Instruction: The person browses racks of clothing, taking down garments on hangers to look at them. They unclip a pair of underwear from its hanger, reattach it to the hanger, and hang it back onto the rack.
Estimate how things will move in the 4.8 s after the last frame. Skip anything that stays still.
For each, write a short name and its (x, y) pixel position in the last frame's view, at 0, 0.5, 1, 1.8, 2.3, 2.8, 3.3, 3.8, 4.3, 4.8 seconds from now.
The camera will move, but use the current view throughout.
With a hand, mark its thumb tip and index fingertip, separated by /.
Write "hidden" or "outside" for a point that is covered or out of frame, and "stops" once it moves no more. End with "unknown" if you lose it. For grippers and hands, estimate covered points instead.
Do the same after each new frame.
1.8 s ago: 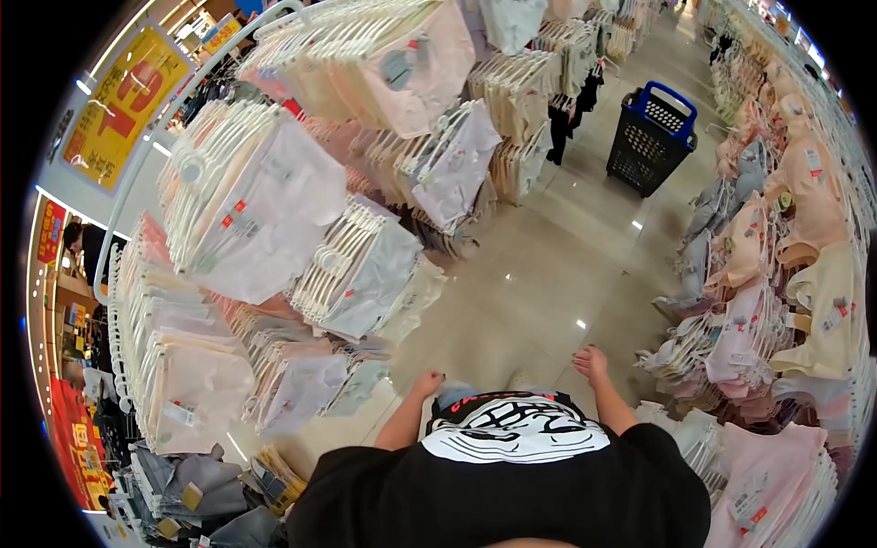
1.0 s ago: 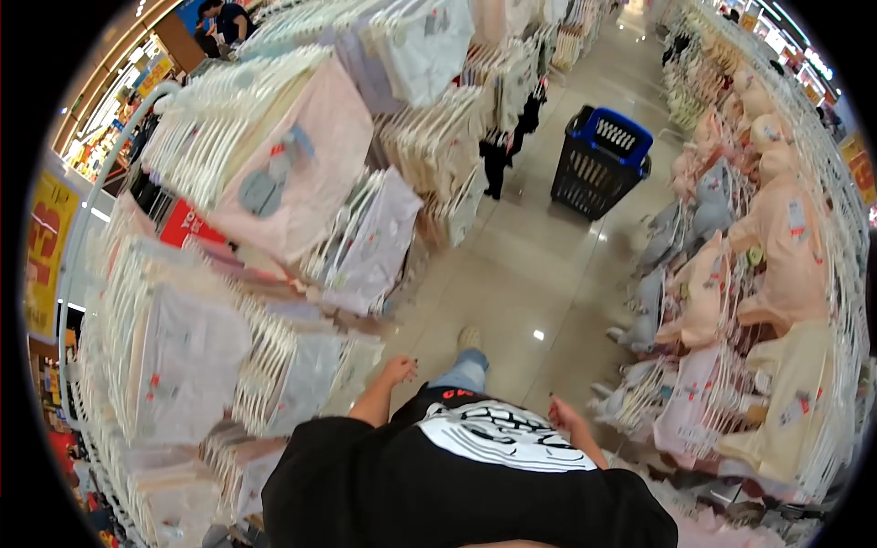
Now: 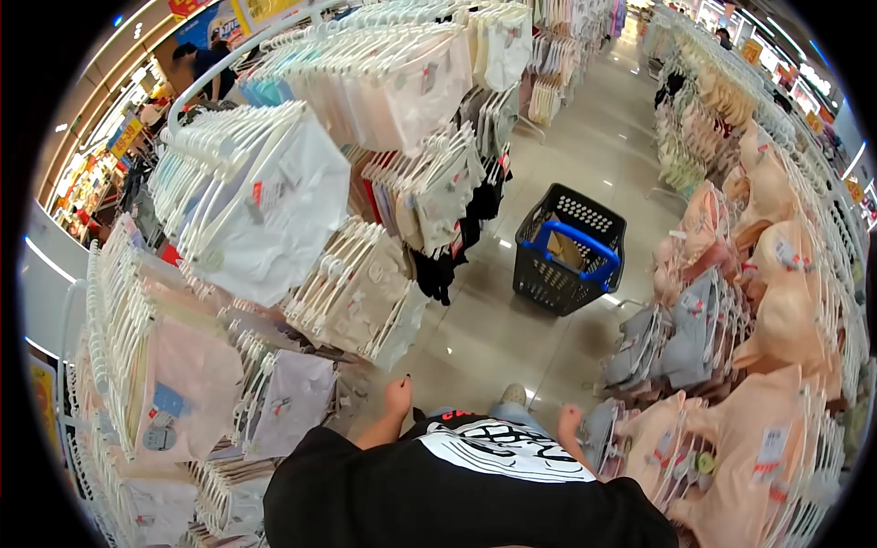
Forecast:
black shopping basket with blue handle: (567, 252) (567, 252) (572, 245) (575, 204) (580, 171) (580, 150) stops
left hand: (409, 380)/(406, 388) (457, 355)/(451, 363) (472, 259)/(470, 266) (471, 264)/(466, 273) (511, 317)/(508, 327) (522, 289)/(523, 294) (570, 343)/(572, 350) (549, 313)/(553, 315) (561, 326)/(553, 336) (550, 307)/(548, 314)
right hand: (564, 405)/(562, 411) (604, 306)/(609, 317) (569, 236)/(579, 233) (563, 194)/(571, 192) (568, 170)/(574, 171) (515, 92)/(505, 85) (493, 74)/(479, 66) (486, 73)/(470, 60) (485, 71)/(479, 66) (464, 92)/(463, 93)

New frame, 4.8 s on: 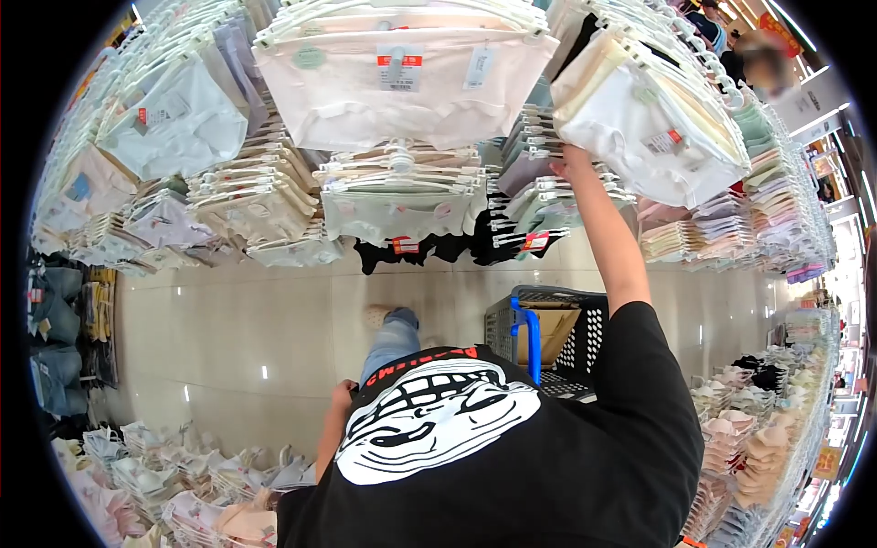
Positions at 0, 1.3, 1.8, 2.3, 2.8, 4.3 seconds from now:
lilac underwear: hidden (471, 230) (514, 220) (519, 304) (467, 348) (487, 352)
white plastic clip hanger: hidden (488, 198) (519, 193) (540, 273) (511, 311) (417, 299)
left hand: (359, 388)/(356, 388) (364, 389)/(359, 385) (363, 380)/(357, 380) (391, 303)/(389, 288) (398, 287)/(403, 279) (396, 303)/(404, 288)
right hand: (559, 138)/(561, 140) (509, 192)/(504, 194) (517, 229)/(524, 228) (568, 312)/(563, 314) (550, 340)/(539, 325) (518, 302)/(513, 305)

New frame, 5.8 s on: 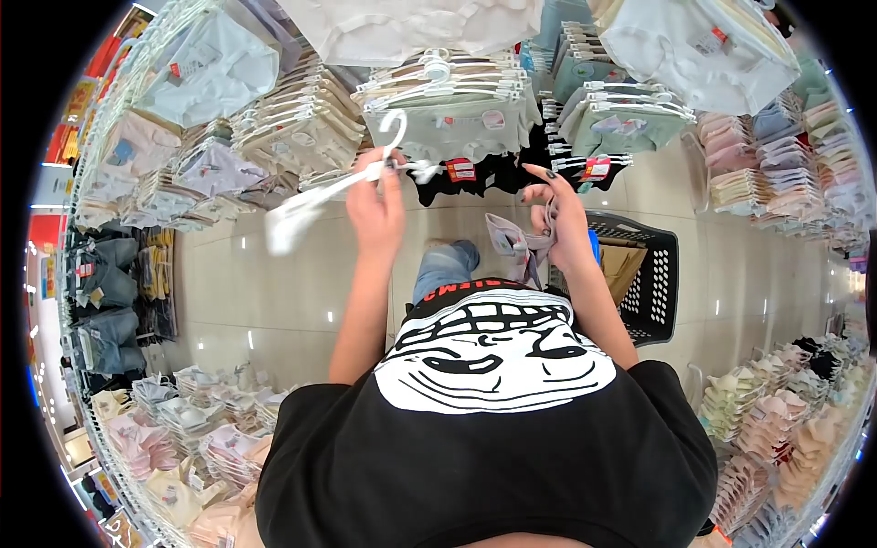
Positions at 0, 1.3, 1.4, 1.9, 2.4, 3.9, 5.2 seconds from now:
lilac underwear: (523, 240) (529, 220) (528, 222) (520, 214) (548, 226) (425, 254) (467, 234)
white plastic clip hanger: (363, 175) (479, 179) (476, 175) (453, 165) (421, 172) (401, 212) (391, 214)
left hand: (388, 168)/(393, 155) (468, 193)/(472, 179) (462, 188)/(467, 175) (453, 191)/(461, 174) (443, 188)/(448, 182) (464, 215)/(469, 223) (465, 198)/(472, 196)
right hand: (552, 179)/(529, 169) (534, 209)/(530, 185) (529, 208)/(528, 185) (540, 188)/(539, 181) (603, 172)/(589, 171) (541, 103)/(534, 100) (485, 204)/(471, 190)

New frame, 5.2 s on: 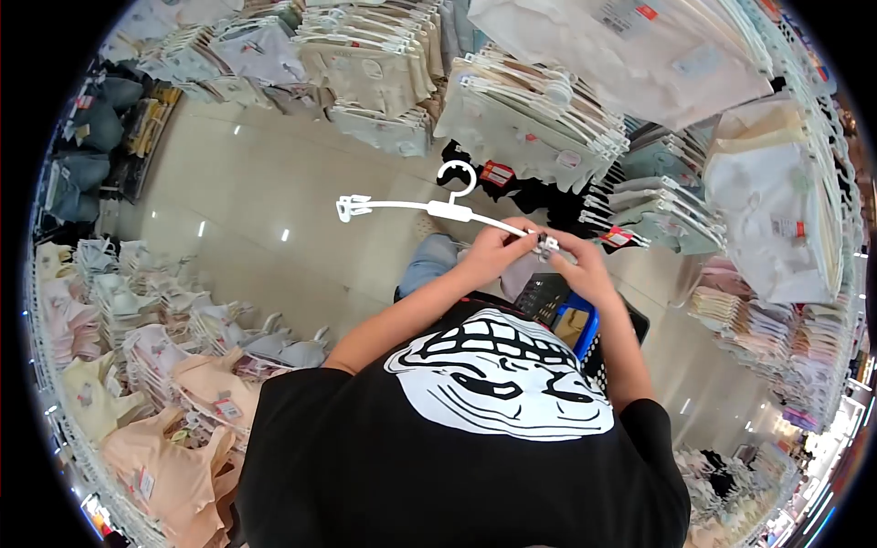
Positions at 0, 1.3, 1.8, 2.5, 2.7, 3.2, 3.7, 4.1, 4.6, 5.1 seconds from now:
black shopping basket with blue handle: (575, 322) (575, 322) (575, 322) (575, 322) (575, 322) (584, 342) (562, 329) (520, 320) (506, 319) (498, 323)
lilac underwear: (515, 271) (538, 268) (553, 284) (558, 300) (549, 293) (529, 272) (479, 244) (342, 211) (337, 222) (329, 235)
white plastic clip hanger: (449, 211) (440, 225) (477, 236) (550, 249) (502, 254) (473, 247) (410, 201) (298, 178) (263, 191) (265, 200)
left hand: (532, 238)/(536, 237) (519, 205)/(528, 200) (534, 223)/(547, 224) (549, 246)/(559, 241) (550, 252)/(560, 245) (508, 231)/(517, 224) (458, 202)/(467, 199) (347, 179)/(354, 177) (325, 200)/(331, 196) (324, 213)/(328, 210)
right hand: (548, 255)/(540, 233) (562, 240)/(558, 235) (565, 250)/(563, 246) (557, 259)/(561, 252) (561, 265)/(564, 254) (576, 318)/(601, 307) (528, 318)/(537, 315) (464, 285)/(472, 290) (440, 265)/(463, 263) (443, 266)/(469, 267)

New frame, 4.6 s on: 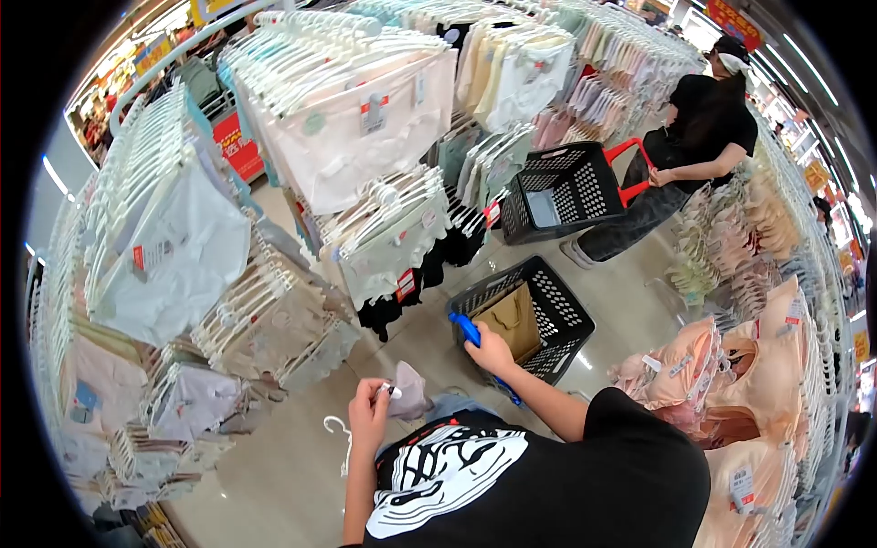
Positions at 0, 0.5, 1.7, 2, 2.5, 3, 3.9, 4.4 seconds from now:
black shopping basket with blue handle: (525, 323) (529, 325) (509, 336) stops
lilac underwear: (408, 390) (416, 402) (389, 410) (386, 410) (375, 428) (377, 434) (387, 412) (390, 427)
white plastic clip hanger: (348, 438) (356, 441) (335, 445) (332, 448) (331, 464) (331, 474) (339, 450) (326, 465)
left hand: (386, 391)/(386, 386) (396, 397)/(396, 393) (356, 397)/(351, 392) (347, 396)/(343, 393) (347, 406)/(343, 402) (348, 416)/(344, 411) (357, 423)/(359, 420) (351, 419)/(349, 417)
right hand: (470, 342)/(475, 325) (475, 334)/(484, 315) (380, 391)/(380, 388) (377, 393)/(378, 387) (384, 426)/(376, 414) (390, 424)/(390, 415) (394, 388)/(389, 382) (409, 394)/(395, 396)

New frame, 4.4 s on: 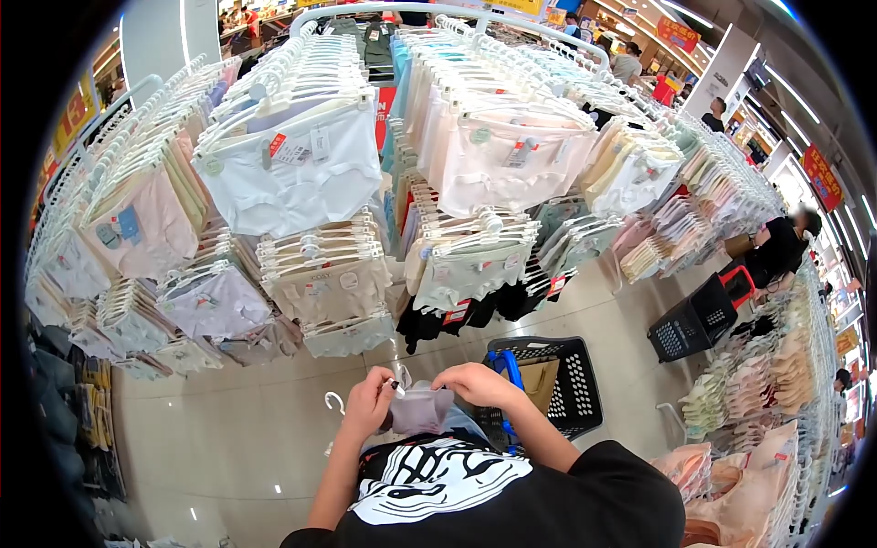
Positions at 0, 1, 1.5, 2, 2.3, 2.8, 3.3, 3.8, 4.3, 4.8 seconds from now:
lilac underwear: (421, 408) (427, 345) (390, 357) (425, 355) (454, 360) (433, 387) (437, 381) (426, 384) (416, 382) (414, 379)
white plastic clip hanger: (344, 414) (335, 358) (305, 382) (342, 383) (355, 379) (347, 382) (362, 380) (375, 380) (370, 391) (371, 386)
left hand: (392, 384)/(390, 382) (386, 315)/(384, 314) (366, 332)/(361, 329) (406, 340)/(400, 337) (415, 347)/(409, 343) (405, 366)/(404, 358) (418, 365)/(417, 360) (406, 348)/(407, 353) (397, 343)/(398, 349) (391, 342)/(395, 345)
right hand: (450, 388)/(438, 384) (456, 324)/(461, 315) (423, 320)/(408, 312) (442, 324)/(442, 320) (451, 338)/(450, 333) (428, 356)/(424, 351) (438, 354)/(429, 350) (429, 353)/(424, 349) stops

